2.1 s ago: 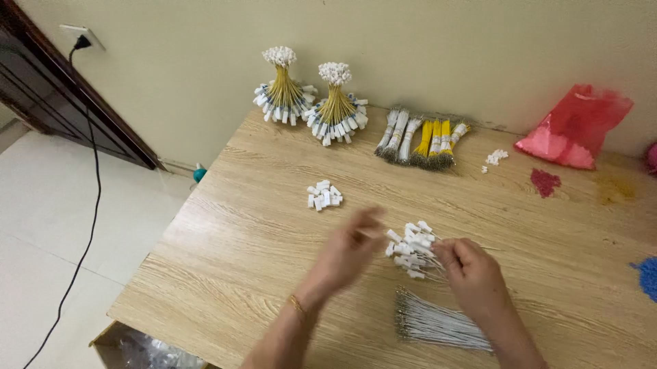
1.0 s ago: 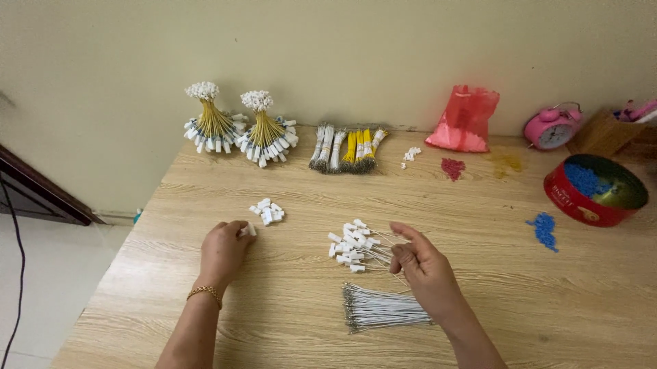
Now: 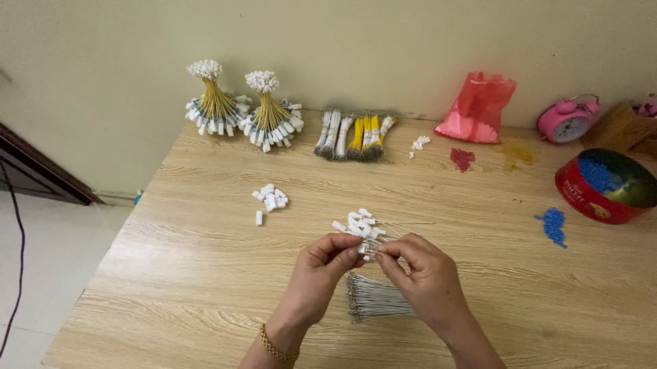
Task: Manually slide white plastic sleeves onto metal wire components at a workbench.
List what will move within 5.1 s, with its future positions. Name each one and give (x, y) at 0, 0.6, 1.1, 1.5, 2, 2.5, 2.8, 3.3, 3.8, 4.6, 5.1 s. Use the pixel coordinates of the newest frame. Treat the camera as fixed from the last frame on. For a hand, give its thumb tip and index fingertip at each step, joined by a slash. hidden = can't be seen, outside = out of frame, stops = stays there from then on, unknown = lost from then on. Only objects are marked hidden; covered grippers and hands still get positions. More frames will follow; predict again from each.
small bunch of white metal-tipped wires: hidden hidden hidden hidden hidden hidden hidden (382, 270) (404, 252) (403, 257) (406, 262)
single white metal-tipped wire: (379, 253) (374, 254) (371, 254) (374, 257) (368, 238) (383, 245) (392, 249) hidden hidden hidden hidden
white plastic sleeve: (362, 249) (362, 251) (360, 250) (362, 251) (356, 230) (337, 243) (337, 243) (337, 243) (337, 243) (351, 243) (376, 263)
white plastic sleeve: (259, 217) (259, 217) (259, 217) (259, 217) (259, 217) (259, 224) (277, 230) (313, 242) (321, 245) (335, 250) (350, 267)
left hand: (355, 250)/(362, 243) (355, 255)/(360, 246) (352, 253)/(357, 243) (356, 254)/(362, 244) (357, 232)/(361, 221) (267, 227)/(246, 209) (256, 222)/(252, 221) (311, 242)/(308, 237) (323, 237)/(321, 227) (345, 244)/(349, 244) (370, 259)/(376, 264)
right hand: (380, 259)/(381, 252) (376, 259)/(376, 251) (375, 261)/(376, 250) (378, 262)/(380, 259) (371, 244)/(375, 238) (368, 246)/(375, 240) (368, 300)/(377, 285) (384, 271)/(386, 273) (392, 256)/(392, 257) (386, 263)/(387, 261) (386, 267)/(386, 263)

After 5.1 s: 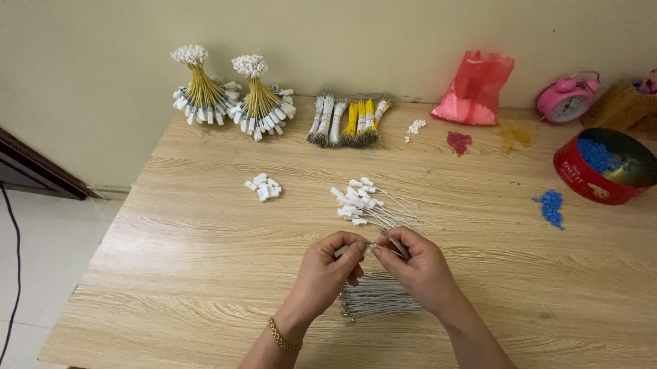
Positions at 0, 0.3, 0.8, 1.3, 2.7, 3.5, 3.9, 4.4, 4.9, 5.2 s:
white plastic sleeve: (365, 247) (365, 251) (360, 248) (363, 251) (350, 237) (360, 247) (367, 247) (356, 243) (360, 244) (361, 244)
left hand: (362, 243)/(368, 249) (360, 243)/(366, 252) (349, 244)/(358, 244) (352, 246)/(358, 247) (350, 235)/(356, 226) (354, 248)/(365, 235) (354, 247)/(369, 238) (353, 241)/(365, 235) (353, 243)/(358, 240) (355, 244)/(361, 242)

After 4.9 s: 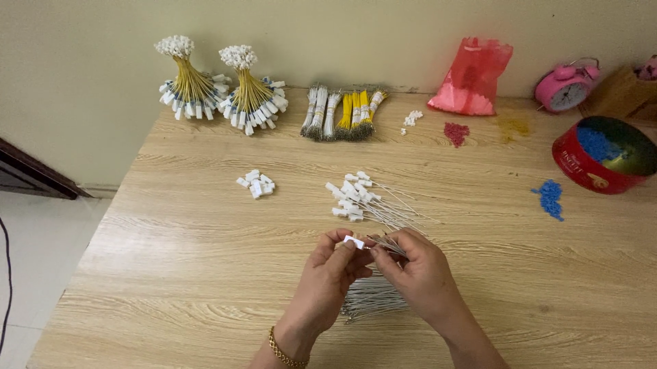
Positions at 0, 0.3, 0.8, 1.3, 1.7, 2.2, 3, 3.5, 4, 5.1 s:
small bunch of white metal-tipped wires: (391, 245) (386, 247) (383, 245) (407, 211) (387, 236) (376, 216) (384, 236) (382, 239) (379, 237) (391, 215)
white plastic sleeve: (354, 242) (356, 242) (358, 242) (343, 232) (345, 254) (354, 224) hidden hidden hidden hidden
white plastic sleeve: hidden hidden hidden hidden hidden (264, 189) (346, 237) (349, 236) (355, 238) (347, 222)
left hand: (347, 241)/(352, 236) (350, 241)/(356, 238) (355, 242)/(359, 240) (334, 212)/(320, 189) (264, 187)/(253, 177) (267, 193)/(263, 184) (335, 235)/(340, 226) (336, 236)/(340, 226) (345, 238)/(347, 229) (259, 194)/(257, 187)
right hand: (377, 252)/(381, 246) (374, 253)/(372, 246) (374, 251)/(379, 248) (402, 216)/(403, 207) (376, 238)/(376, 235) (367, 224)/(369, 232) (371, 245)/(371, 240) (367, 250)/(370, 243) (365, 245)/(371, 241) (384, 223)/(385, 226)

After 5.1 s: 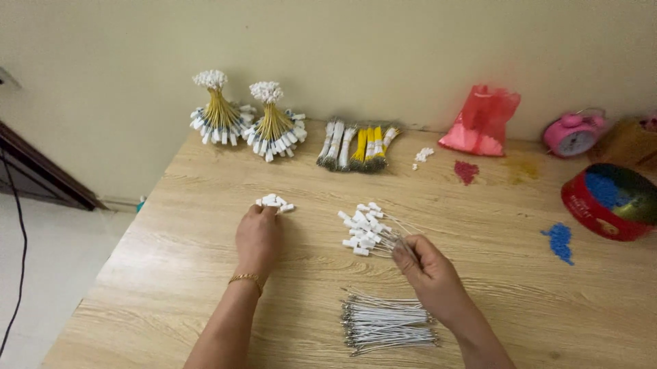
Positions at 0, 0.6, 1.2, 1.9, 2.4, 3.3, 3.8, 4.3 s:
small bunch of white metal-tipped wires: (403, 247) (398, 265) (403, 266) (404, 264) (406, 266) (392, 248) (407, 234) (402, 259)
white plastic sleeve: hidden (378, 261) (376, 261) (370, 261) (369, 261) (360, 258) (360, 258) hidden
left hand: (277, 218)/(275, 211) (375, 264)/(376, 255) (368, 258)/(373, 264) (359, 263)/(368, 253) (356, 261)/(365, 255) (287, 216)/(289, 204) (304, 216)/(302, 209) (360, 254)/(366, 246)
right hand: (397, 255)/(397, 258) (388, 272)/(386, 272) (390, 266)/(385, 263) (389, 271)/(390, 265) (391, 269)/(390, 265) (391, 254)/(388, 245) (400, 237)/(398, 228) (387, 264)/(382, 260)

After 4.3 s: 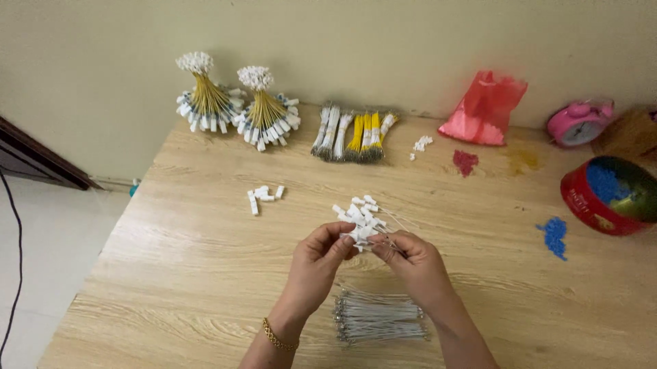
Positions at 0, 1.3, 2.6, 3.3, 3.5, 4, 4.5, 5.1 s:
small bunch of white metal-tipped wires: (391, 244) (389, 244) (385, 234) (385, 248) (389, 245) (385, 245) (382, 247) (374, 248)
white plastic sleeve: (347, 238) (361, 238) (355, 254) hidden hidden hidden hidden hidden
white plastic sleeve: (255, 209) (255, 209) (271, 206) (360, 244) (358, 243) stops
left hand: (348, 239)/(355, 230) (352, 237)/(356, 232) (270, 213)/(268, 212) (351, 244)/(358, 241) (351, 244)/(357, 243) (337, 235)/(344, 231) (344, 240)/(349, 239) (346, 239)/(347, 239)

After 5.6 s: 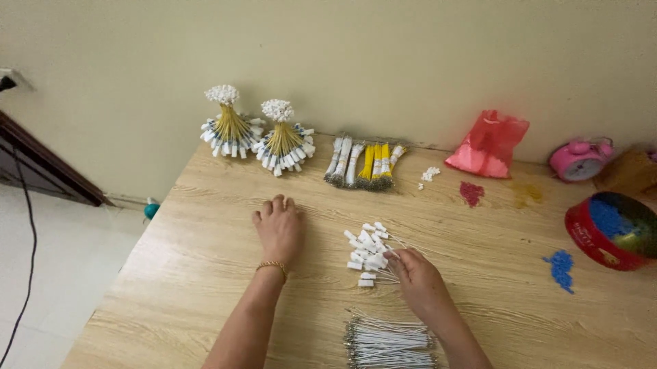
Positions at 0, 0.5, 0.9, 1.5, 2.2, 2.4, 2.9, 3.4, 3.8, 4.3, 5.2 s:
small bunch of white metal-tipped wires: (395, 254) (401, 261) (402, 267) (391, 276) (384, 275) (384, 263) (394, 260) (397, 281) (403, 277) (404, 273) (393, 275)
white plastic sleeve: (314, 223) (334, 228) (362, 255) (367, 268) (359, 264) (362, 278) (362, 278) hidden hidden hidden hidden
left hand: (302, 212)/(290, 200) (336, 232)/(334, 225) (356, 253)/(361, 246) (366, 268)/(365, 262) (365, 263)/(362, 260) (341, 241)/(328, 223) (293, 226)/(293, 219) (373, 268)/(379, 269) (375, 274)/(383, 274) (364, 272)/(370, 263) (367, 277)/(371, 269)
right hand: (391, 259)/(386, 257) (389, 268)/(388, 265) (390, 276)/(389, 269) (385, 282)/(386, 272) (376, 276)/(377, 268) (379, 271)/(378, 266) (390, 263)/(391, 266) (386, 280)/(384, 281) (388, 277)/(385, 273) (390, 275)/(390, 274) (385, 278)/(386, 278)

